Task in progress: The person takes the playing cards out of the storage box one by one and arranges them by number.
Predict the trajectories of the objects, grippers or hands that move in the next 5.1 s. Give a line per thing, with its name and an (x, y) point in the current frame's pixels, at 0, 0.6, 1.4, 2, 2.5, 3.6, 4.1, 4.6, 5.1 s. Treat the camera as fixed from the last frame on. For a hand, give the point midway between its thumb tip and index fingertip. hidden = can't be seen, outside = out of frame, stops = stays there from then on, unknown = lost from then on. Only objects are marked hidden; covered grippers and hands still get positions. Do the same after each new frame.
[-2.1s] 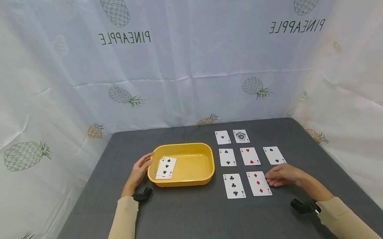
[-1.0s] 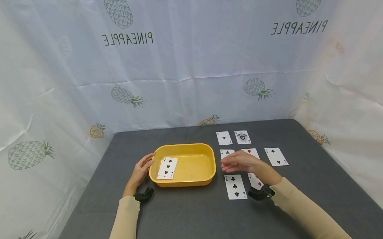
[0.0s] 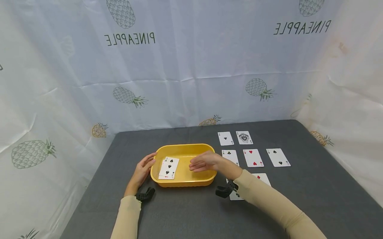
three of spades playing card: (169, 167) (169, 167) (168, 166) (167, 165) (170, 161) (192, 158) (211, 158) (234, 160) (257, 164)
right hand: (190, 166) (182, 167) (174, 165) (170, 167) (174, 163) (200, 159) (220, 158) (243, 160) (266, 165)

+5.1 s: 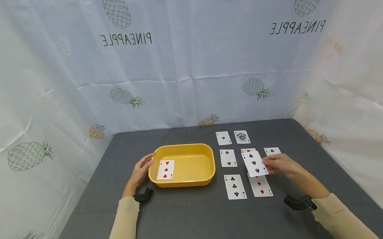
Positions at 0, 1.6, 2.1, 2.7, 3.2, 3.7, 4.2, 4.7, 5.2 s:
three of spades playing card: (254, 163) hidden hidden (285, 182) stops

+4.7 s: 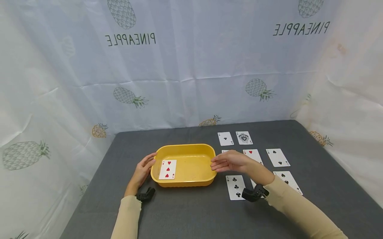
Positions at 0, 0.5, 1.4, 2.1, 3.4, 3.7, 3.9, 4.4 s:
three of hearts playing card: (168, 169) (168, 169) (168, 169) (168, 169) (166, 168) (165, 168) (167, 164) (174, 161)
right hand: (212, 163) (199, 167) (182, 167) (177, 166) (171, 167) (171, 167) (173, 165) (181, 161)

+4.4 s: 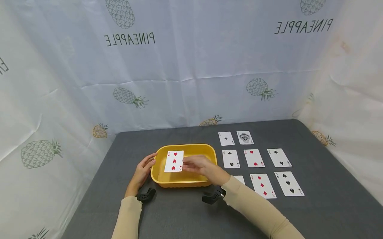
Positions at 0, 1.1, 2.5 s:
three of hearts playing card: (174, 161) (198, 159) (249, 162)
right hand: (181, 162) (205, 158) (257, 162)

